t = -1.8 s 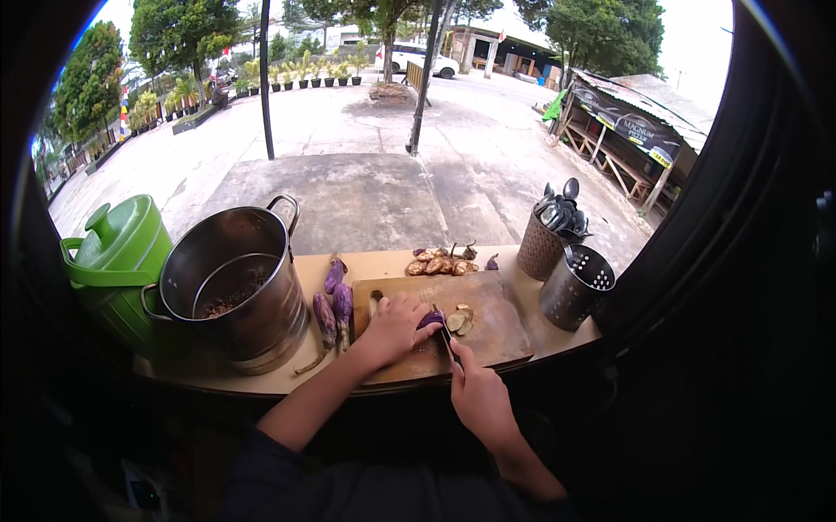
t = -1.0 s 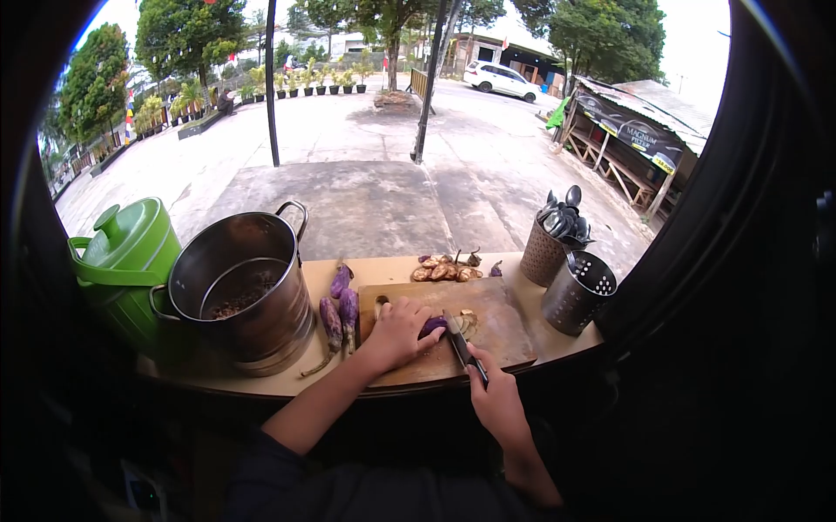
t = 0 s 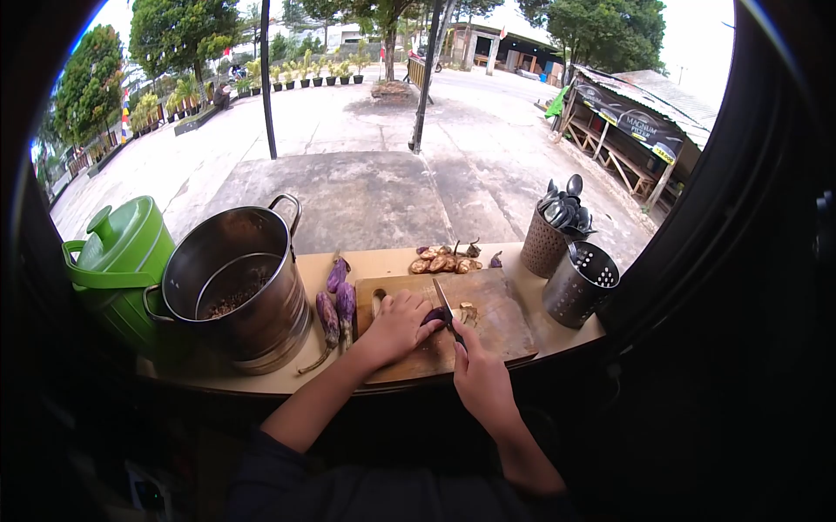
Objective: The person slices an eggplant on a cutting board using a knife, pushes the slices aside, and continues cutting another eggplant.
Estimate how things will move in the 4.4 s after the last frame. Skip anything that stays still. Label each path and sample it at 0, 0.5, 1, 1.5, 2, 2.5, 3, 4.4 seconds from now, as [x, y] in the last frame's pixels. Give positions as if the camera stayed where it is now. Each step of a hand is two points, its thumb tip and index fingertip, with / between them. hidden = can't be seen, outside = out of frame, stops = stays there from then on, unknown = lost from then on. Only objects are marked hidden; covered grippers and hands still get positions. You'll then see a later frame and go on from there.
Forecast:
black-handled kitchen knife: [448, 315] [443, 303] [452, 329] [448, 332] [450, 335] [453, 338] [460, 329] [444, 310]
left hand: [438, 326]/[428, 313] [437, 325]/[428, 312] [438, 324]/[427, 312] [438, 325]/[428, 313] [439, 328]/[428, 313] [441, 330]/[439, 307] [443, 332]/[435, 296] [437, 327]/[426, 316]
right hand: [457, 347]/[457, 322] [447, 324]/[449, 300] [462, 363]/[461, 339] [457, 361]/[457, 340] [457, 365]/[459, 342] [461, 354]/[461, 335] [468, 363]/[469, 338] [450, 341]/[451, 315]

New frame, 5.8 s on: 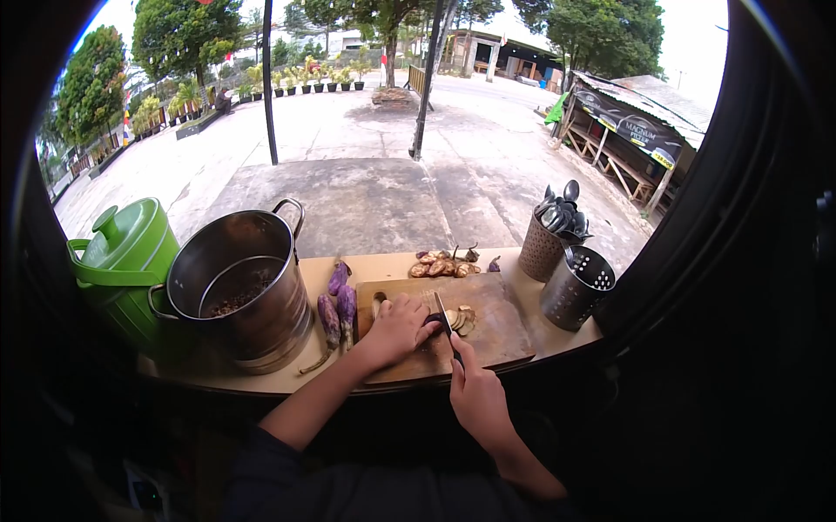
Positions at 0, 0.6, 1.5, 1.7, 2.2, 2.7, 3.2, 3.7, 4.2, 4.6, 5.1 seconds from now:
black-handled kitchen knife: [447, 325] [446, 326] [442, 330] [441, 330] [443, 336] [444, 335] [444, 337] [450, 323] [447, 325] [446, 326] [440, 309]
left hand: [435, 328]/[423, 319] [436, 329]/[424, 318] [437, 329]/[426, 317] [436, 330]/[425, 317] [439, 331]/[441, 314] [438, 330]/[438, 315] [438, 331]/[440, 315] [434, 328]/[429, 309] [434, 328]/[423, 315] stops
right hand: [453, 362]/[454, 338] [454, 362]/[455, 338] [452, 361]/[452, 339] [450, 357]/[450, 334] [451, 367]/[452, 338] [450, 358]/[451, 343] [450, 357]/[452, 340] [459, 343]/[462, 327] [457, 361]/[459, 338] [457, 367]/[459, 345] [444, 339]/[447, 315]

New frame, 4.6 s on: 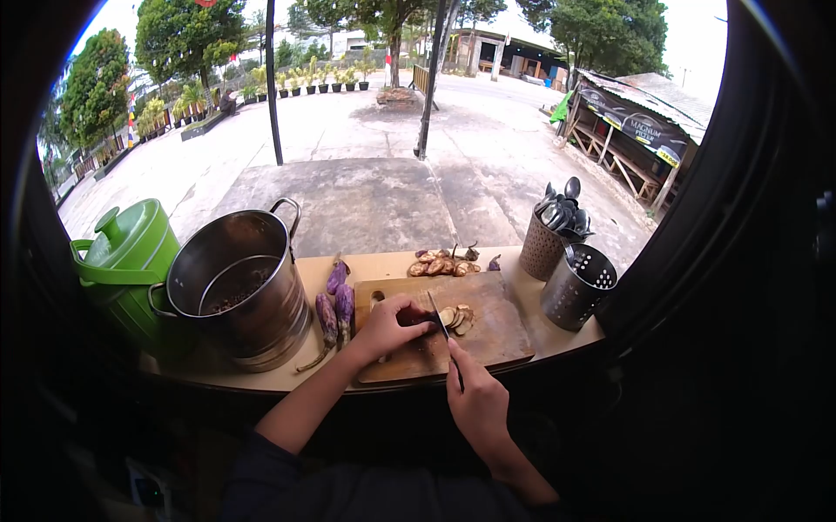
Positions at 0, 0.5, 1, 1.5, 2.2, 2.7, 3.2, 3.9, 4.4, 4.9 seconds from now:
black-handled kitchen knife: [441, 325] [436, 308] [441, 320] [440, 321] [437, 313] [438, 316] [435, 314] [434, 324] [437, 327] [442, 330]
left hand: [430, 327]/[419, 317] [429, 327]/[420, 317] [429, 328]/[418, 320] [429, 327]/[419, 320] [428, 327]/[418, 320] [428, 327]/[419, 321] [428, 328]/[419, 320] [430, 327]/[419, 319] [431, 329]/[434, 309] [431, 327]/[433, 307]
right hand: [453, 367]/[455, 344] [440, 338]/[443, 314] [447, 356]/[451, 332] [448, 361]/[451, 339] [442, 347]/[445, 325] [445, 357]/[448, 332] [441, 348]/[443, 325] [441, 352]/[444, 332] [442, 355]/[444, 338] [449, 342]/[450, 330]

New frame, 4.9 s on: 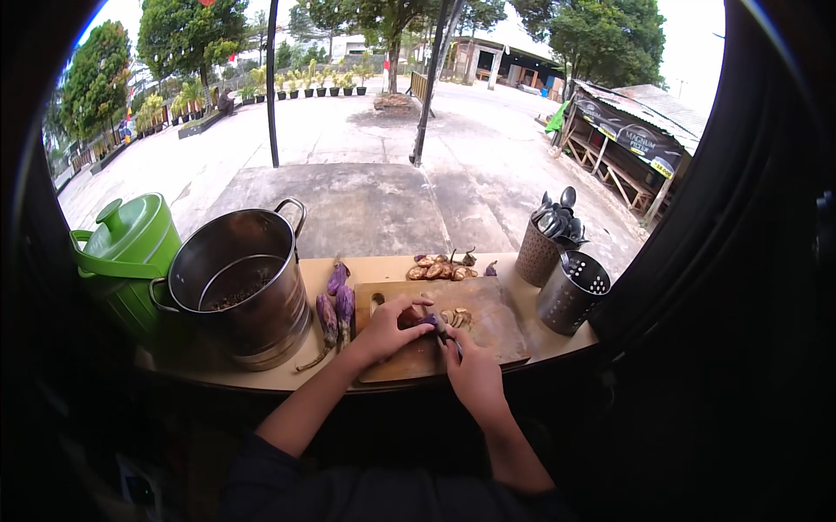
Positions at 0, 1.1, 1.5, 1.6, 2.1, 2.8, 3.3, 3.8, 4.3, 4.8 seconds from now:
black-handled kitchen knife: [441, 331] [443, 328] [441, 327] [440, 327] [437, 322] [435, 309] [439, 327] [436, 324] [434, 333] [437, 337]
left hand: [431, 329]/[433, 309] [430, 330]/[421, 317] [427, 329]/[417, 317] [427, 329]/[417, 317] [428, 329]/[418, 320] [428, 327]/[419, 319] [427, 327]/[417, 319] [427, 329]/[418, 323] [427, 328]/[419, 322] [429, 329]/[425, 316]
right hand: [449, 343]/[450, 331] [450, 358]/[452, 335] [449, 365]/[453, 341] [449, 366]/[453, 341] [446, 356]/[449, 332] [438, 341]/[442, 318] [444, 367]/[450, 342] stops

